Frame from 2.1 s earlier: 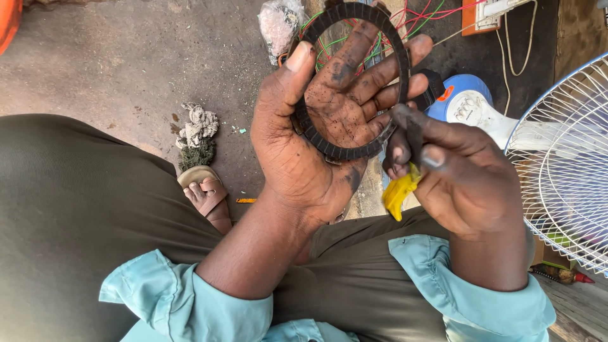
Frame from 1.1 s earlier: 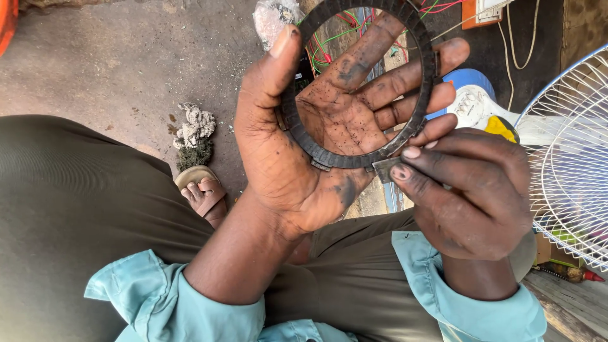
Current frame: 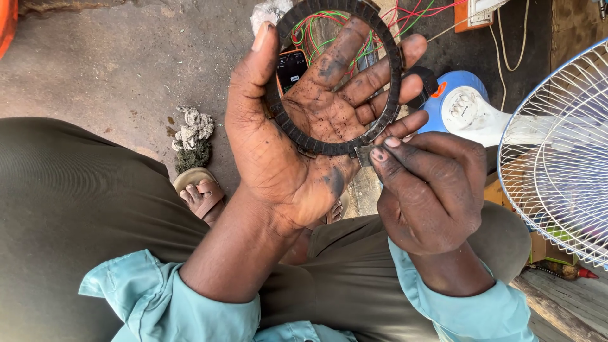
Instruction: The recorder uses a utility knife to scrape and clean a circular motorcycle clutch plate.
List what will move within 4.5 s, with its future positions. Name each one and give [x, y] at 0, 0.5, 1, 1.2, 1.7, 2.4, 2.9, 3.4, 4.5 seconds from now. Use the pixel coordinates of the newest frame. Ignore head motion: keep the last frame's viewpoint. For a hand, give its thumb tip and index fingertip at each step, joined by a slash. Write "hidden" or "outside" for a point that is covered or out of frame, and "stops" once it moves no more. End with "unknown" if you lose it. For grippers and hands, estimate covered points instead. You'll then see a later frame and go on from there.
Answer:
black ring-shaped clutch plate: [334, 76] [336, 75] [344, 85] [344, 85] [349, 83] [350, 87] [343, 80] [340, 82] [345, 84]
yellow-handled utility knife: [399, 154] [397, 152] [422, 148] [438, 155] [445, 156] [432, 156] [414, 161] [422, 159] [422, 152]
left hand: [253, 39]/[365, 36] [262, 46]/[365, 49] [270, 43]/[378, 47] [271, 43]/[377, 48] [274, 42]/[385, 48] [266, 27]/[388, 55] [257, 31]/[385, 33] [253, 41]/[378, 39] [256, 41]/[384, 46]
right hand: [384, 157]/[378, 152] [391, 161]/[380, 140] [397, 147]/[409, 145] [385, 162]/[390, 160] [383, 156]/[387, 157] [382, 161]/[383, 166] [391, 144]/[395, 139] [379, 153]/[396, 132] [377, 148]/[387, 138]

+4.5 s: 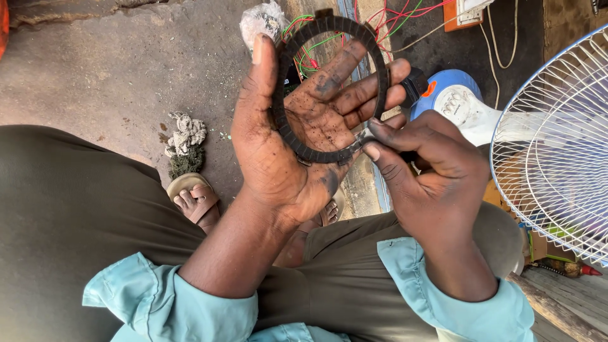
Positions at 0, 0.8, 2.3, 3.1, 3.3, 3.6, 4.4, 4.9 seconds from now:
left hand: [243, 50]/[366, 53] [232, 53]/[362, 42] [235, 58]/[354, 48] [235, 56]/[355, 52] [236, 55]/[358, 51] [235, 59]/[360, 48] [232, 55]/[358, 38] [231, 59]/[354, 41]
right hand: [364, 150]/[373, 141] [360, 148]/[370, 137] [358, 156]/[365, 136] [358, 151]/[367, 135] [360, 154]/[370, 136] [360, 154]/[370, 138] [376, 142]/[391, 130] [364, 153]/[372, 136]

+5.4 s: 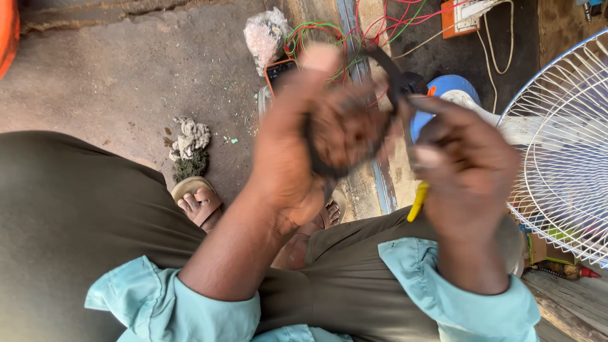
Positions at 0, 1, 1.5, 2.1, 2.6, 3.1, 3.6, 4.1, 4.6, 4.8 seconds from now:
black ring-shaped clutch plate: [351, 112] [336, 108] [338, 121] [367, 136] [372, 163] [365, 162] [352, 153] [351, 149] [347, 151] [352, 140]
yellow-handled utility knife: [420, 181] [361, 208] [418, 179] [432, 174] [438, 146] [416, 138] [390, 135] [389, 134] [384, 136] [370, 150]
left hand: [294, 41]/[375, 56] [379, 160]/[326, 49] [254, 84]/[366, 42] [301, 86]/[398, 53] [341, 108]/[402, 124] [336, 99]/[402, 99] [322, 98]/[374, 108] [319, 95]/[376, 96] [316, 94]/[373, 88] [322, 88]/[382, 77]
right hand: [414, 148]/[420, 112] [385, 130]/[384, 130] [415, 126]/[416, 106] [500, 111]/[457, 113] [403, 133]/[420, 98] [374, 120]/[385, 100] [351, 117]/[360, 107] [351, 115]/[362, 99] [341, 122]/[351, 111] [336, 134]/[338, 126]

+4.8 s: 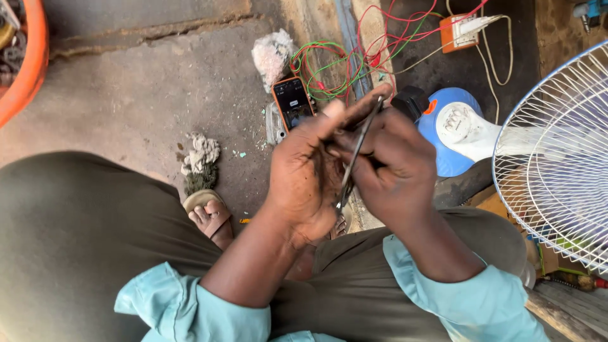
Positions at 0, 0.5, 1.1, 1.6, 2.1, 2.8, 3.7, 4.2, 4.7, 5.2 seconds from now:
black ring-shaped clutch plate: [359, 152] [366, 151] [371, 158] [365, 158] [365, 155] [365, 156] [361, 154] stops
yellow-handled utility knife: [375, 161] [419, 159] [410, 151] [398, 151] [402, 143] [396, 148] [393, 146] [391, 149] [390, 151] [387, 152]
left hand: [332, 106]/[385, 95] [326, 106]/[384, 107] [338, 116]/[387, 116] [333, 116]/[382, 106] [330, 115]/[377, 112] [335, 115]/[376, 103] [331, 116]/[373, 106] [328, 115]/[370, 106] [330, 115]/[369, 108] [329, 113]/[362, 109]
right hand: [343, 146]/[346, 139] [376, 144]/[385, 125] [372, 131]/[382, 120] [359, 134]/[370, 119] [366, 125]/[373, 113] [357, 135]/[368, 124] [361, 128]/[373, 122] [355, 130]/[369, 125] [354, 133]/[368, 128] [351, 137]/[365, 132]

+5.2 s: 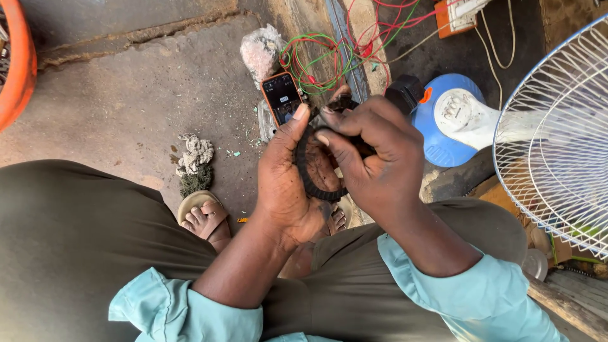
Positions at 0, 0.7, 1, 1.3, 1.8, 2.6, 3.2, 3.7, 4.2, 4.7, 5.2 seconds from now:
black ring-shaped clutch plate: [333, 151] [332, 151] [334, 150] [338, 146] [355, 150] [351, 149] [345, 147] [351, 148] [345, 146] [347, 155] [341, 165]
yellow-handled utility knife: [361, 144] [358, 147] [364, 141] [370, 139] [419, 152] [410, 130] [404, 136] [407, 134] [378, 152] [372, 152] [365, 150]
left hand: [297, 107]/[334, 100] [294, 110]/[328, 102] [295, 110]/[333, 105] [299, 109]/[340, 101] [291, 109]/[369, 102] [293, 112]/[370, 102] [292, 120]/[359, 106] [306, 124]/[366, 104] [299, 116]/[347, 111] [307, 122]/[356, 116] [305, 128]/[351, 132]
right hand: [323, 130]/[336, 124] [321, 130]/[336, 124] [325, 126]/[339, 122] [331, 122]/[347, 125] [427, 133]/[455, 122] [389, 135]/[413, 116] [371, 114]/[390, 99] [373, 110]/[388, 94] [341, 133]/[349, 113] [338, 134]/[346, 114] [336, 136]/[338, 119]

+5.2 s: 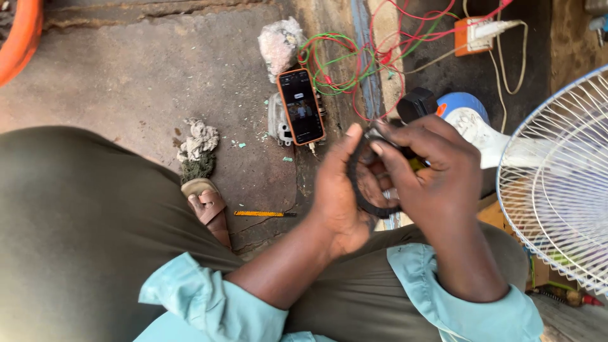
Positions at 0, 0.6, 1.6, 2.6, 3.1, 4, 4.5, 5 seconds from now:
black ring-shaped clutch plate: [380, 171] [414, 213] [401, 198] [392, 190] [388, 175] [392, 178] [389, 174] [386, 175]
yellow-handled utility knife: [412, 160] [471, 190] [453, 182] [428, 179] [411, 186] [414, 181] [409, 177] [402, 183]
left hand: [349, 129]/[392, 139] [391, 173]/[428, 180] [382, 164]/[416, 168] [366, 159]/[399, 162] [351, 155]/[386, 156] [356, 155]/[389, 160] [351, 148]/[382, 155] [351, 144]/[397, 135]
right hand: [382, 142]/[390, 126] [499, 122]/[502, 110] [508, 124]/[503, 126] [411, 162]/[429, 148] [385, 172]/[408, 151] [390, 160]/[403, 161] [385, 159]/[394, 145] [375, 168]/[385, 156]

